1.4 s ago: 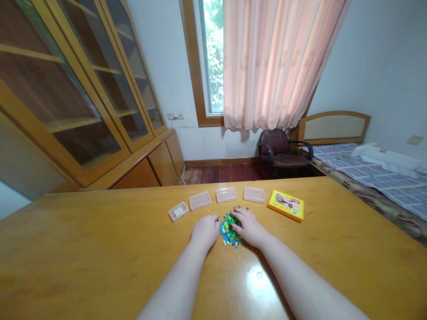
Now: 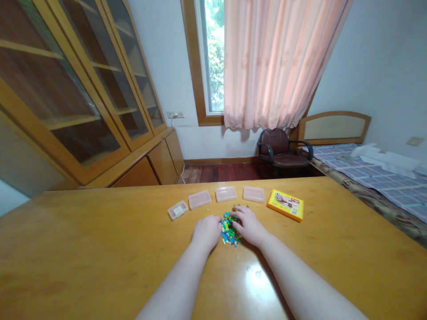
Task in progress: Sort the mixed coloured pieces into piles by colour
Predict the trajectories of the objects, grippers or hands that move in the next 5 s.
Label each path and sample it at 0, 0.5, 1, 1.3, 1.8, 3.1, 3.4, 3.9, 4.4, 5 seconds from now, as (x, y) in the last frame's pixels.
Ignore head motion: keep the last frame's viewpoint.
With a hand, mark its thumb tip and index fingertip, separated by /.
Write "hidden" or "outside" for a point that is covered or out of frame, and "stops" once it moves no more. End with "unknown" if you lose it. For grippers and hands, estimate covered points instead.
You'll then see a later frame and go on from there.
right hand: (233, 223)/(229, 217) (234, 222)/(230, 218) (232, 227)/(229, 217) (232, 227)/(228, 216) (230, 229)/(226, 219) (229, 231)/(225, 220) stops

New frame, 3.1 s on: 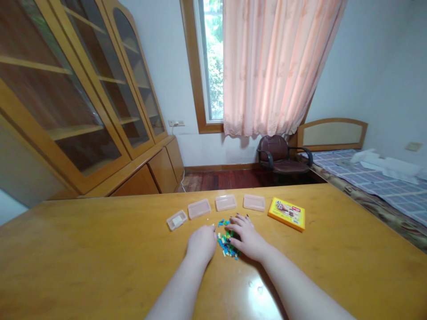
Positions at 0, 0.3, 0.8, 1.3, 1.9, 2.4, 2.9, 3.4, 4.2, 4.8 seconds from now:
left hand: (214, 232)/(215, 234) (214, 234)/(218, 235) (211, 235)/(214, 233) (217, 238)/(222, 236) (219, 241)/(225, 241) (216, 237)/(221, 233) (215, 239)/(222, 237) (213, 240)/(219, 238) (213, 241)/(220, 232) (217, 242)/(224, 231)

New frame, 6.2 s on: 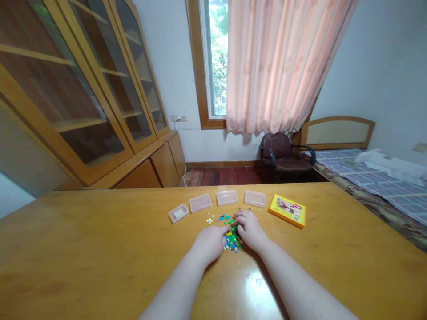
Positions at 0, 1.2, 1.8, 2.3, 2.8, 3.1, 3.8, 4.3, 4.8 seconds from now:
left hand: (222, 238)/(230, 232) (221, 236)/(223, 236) (216, 224)/(216, 222) (215, 233)/(221, 233) (215, 235)/(219, 237) (216, 235)/(220, 237) (213, 234)/(218, 234) (215, 238)/(218, 241) (211, 234)/(216, 224)
right hand: (240, 227)/(233, 227) (239, 222)/(234, 219) (232, 235)/(224, 232) (231, 235)/(224, 229) (231, 238)/(224, 235) (230, 241)/(222, 233) (231, 234)/(226, 228) stops

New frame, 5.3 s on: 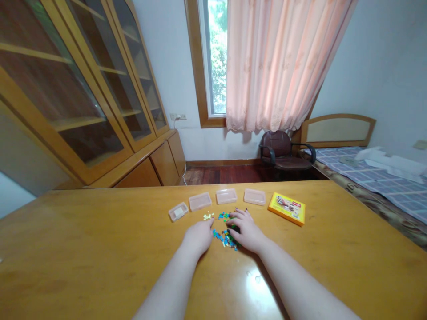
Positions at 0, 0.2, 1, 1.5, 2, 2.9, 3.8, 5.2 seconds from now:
left hand: (210, 231)/(214, 221) (211, 226)/(214, 221) (218, 233)/(223, 235) (221, 235)/(228, 235) (222, 236)/(230, 234) (220, 233)/(226, 233) (218, 232)/(221, 232) (212, 229)/(213, 225)
right hand: (230, 231)/(226, 226) (231, 229)/(227, 223) (233, 229)/(226, 229) (235, 227)/(230, 229) (235, 223)/(234, 228) (233, 227)/(229, 229) (233, 226)/(228, 232) (232, 243)/(222, 245)

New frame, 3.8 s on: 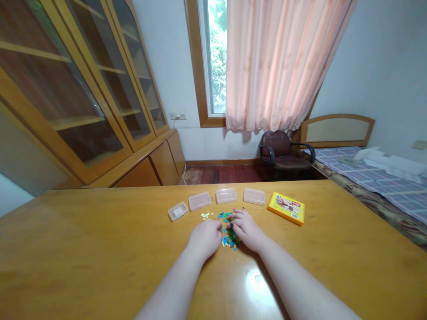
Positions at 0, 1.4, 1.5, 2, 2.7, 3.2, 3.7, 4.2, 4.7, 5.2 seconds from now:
left hand: (218, 231)/(221, 231) (212, 228)/(213, 224) (212, 228)/(213, 224) (216, 230)/(222, 221) (218, 234)/(225, 231) (214, 230)/(218, 229) (211, 231)/(212, 226) (225, 248)/(231, 251) (222, 251)/(224, 255) (209, 231)/(213, 217)
right hand: (232, 225)/(227, 231) (232, 243)/(222, 244) (231, 241)/(222, 241) (228, 239)/(223, 239) (231, 228)/(227, 227) (231, 228)/(226, 224) stops

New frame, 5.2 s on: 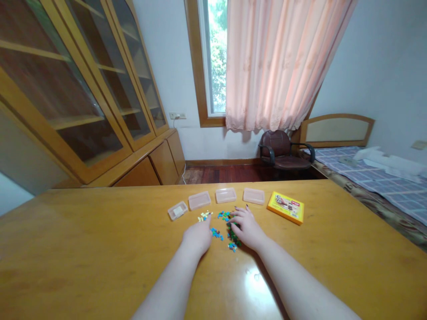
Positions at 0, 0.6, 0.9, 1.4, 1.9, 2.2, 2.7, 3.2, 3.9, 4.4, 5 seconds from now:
left hand: (209, 230)/(213, 216) (209, 233)/(206, 221) (211, 233)/(210, 231) (224, 243)/(232, 243) (224, 251)/(229, 253) (222, 249)/(224, 251) (235, 271)/(232, 246) (229, 279)/(224, 251) (198, 233)/(196, 218) (196, 225)/(198, 218) (197, 220)/(198, 220)

